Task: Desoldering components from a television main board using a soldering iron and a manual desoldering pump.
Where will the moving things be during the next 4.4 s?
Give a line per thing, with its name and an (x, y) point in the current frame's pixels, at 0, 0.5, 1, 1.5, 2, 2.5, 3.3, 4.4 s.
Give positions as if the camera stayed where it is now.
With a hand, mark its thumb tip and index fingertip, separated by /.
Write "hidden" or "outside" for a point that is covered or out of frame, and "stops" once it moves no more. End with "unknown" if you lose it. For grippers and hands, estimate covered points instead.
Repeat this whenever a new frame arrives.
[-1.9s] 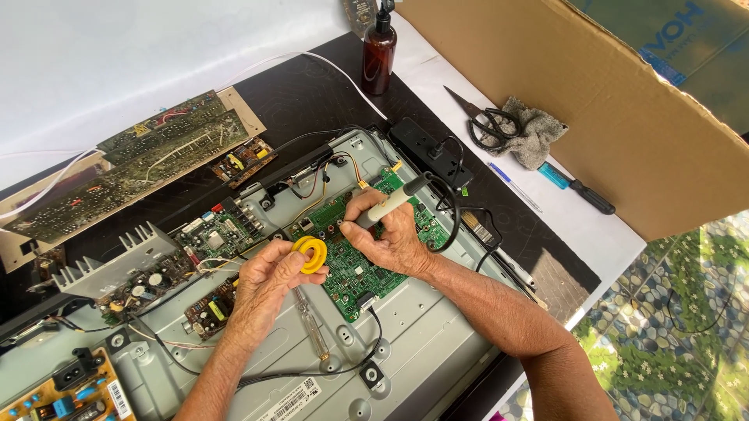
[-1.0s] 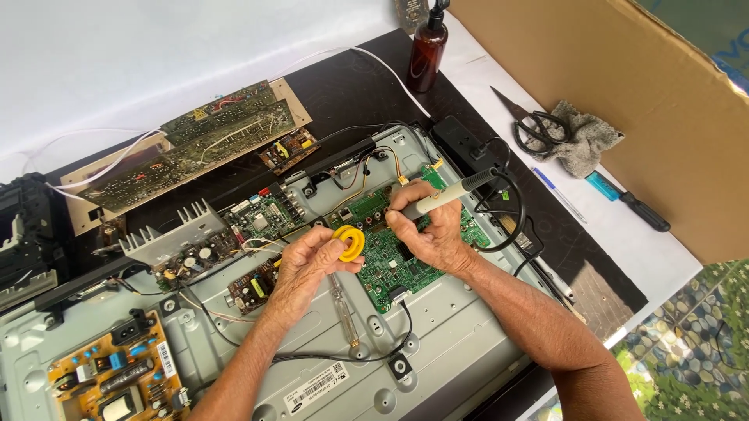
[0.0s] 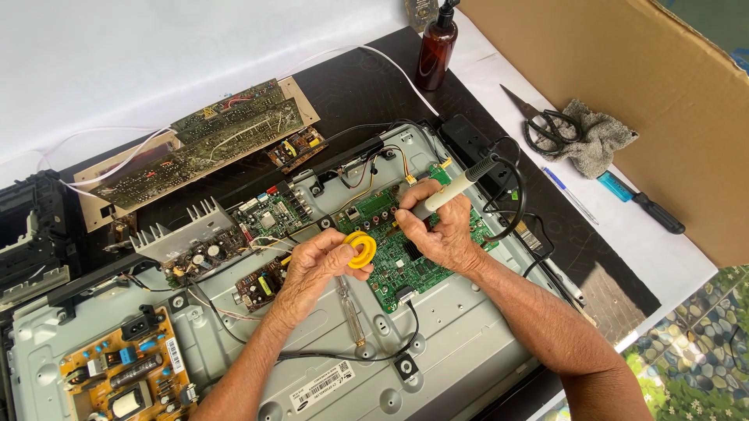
white and grey soldering iron: (448, 192) (439, 194) (448, 195) (457, 192) (462, 168) (472, 172) (441, 197) (437, 200)
right hand: (399, 204)/(402, 205) (396, 205)/(399, 210) (395, 209)/(401, 211) (399, 204)/(407, 203) (407, 188)/(407, 185) (411, 193)/(418, 181) (393, 206)/(399, 196) (392, 211)/(396, 204)

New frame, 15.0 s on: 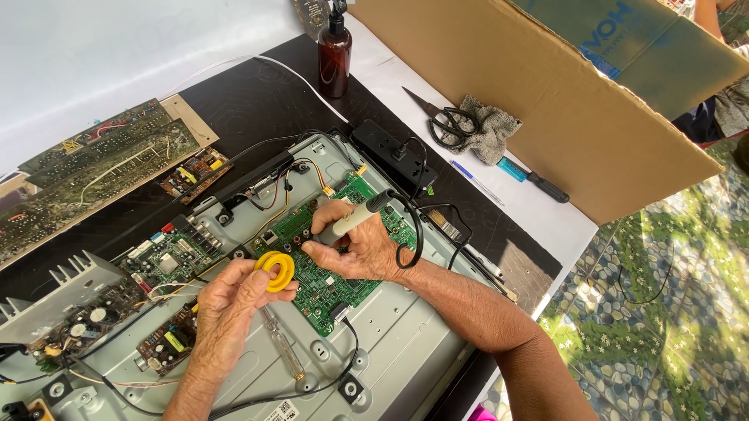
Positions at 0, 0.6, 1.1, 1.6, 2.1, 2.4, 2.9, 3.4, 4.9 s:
white and grey soldering iron: (350, 221) (348, 220) (348, 220) (347, 220) (350, 220) (349, 220) (348, 221) (350, 221) (366, 210)
right hand: (304, 245)/(318, 232) (303, 245)/(317, 233) (303, 244)/(318, 233) (302, 245)/(316, 232) (303, 245)/(316, 231) (302, 246)/(316, 234) (304, 248)/(316, 235) (303, 247)/(317, 232) (311, 229)/(322, 219)

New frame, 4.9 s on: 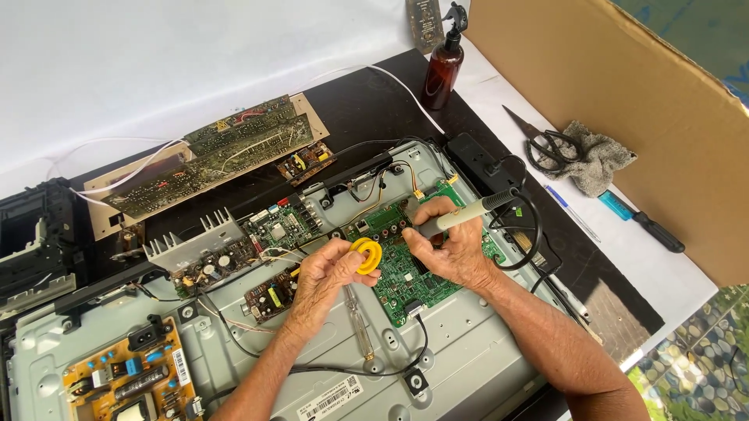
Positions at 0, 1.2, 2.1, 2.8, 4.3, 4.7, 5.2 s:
white and grey soldering iron: (460, 216) (451, 220) stops

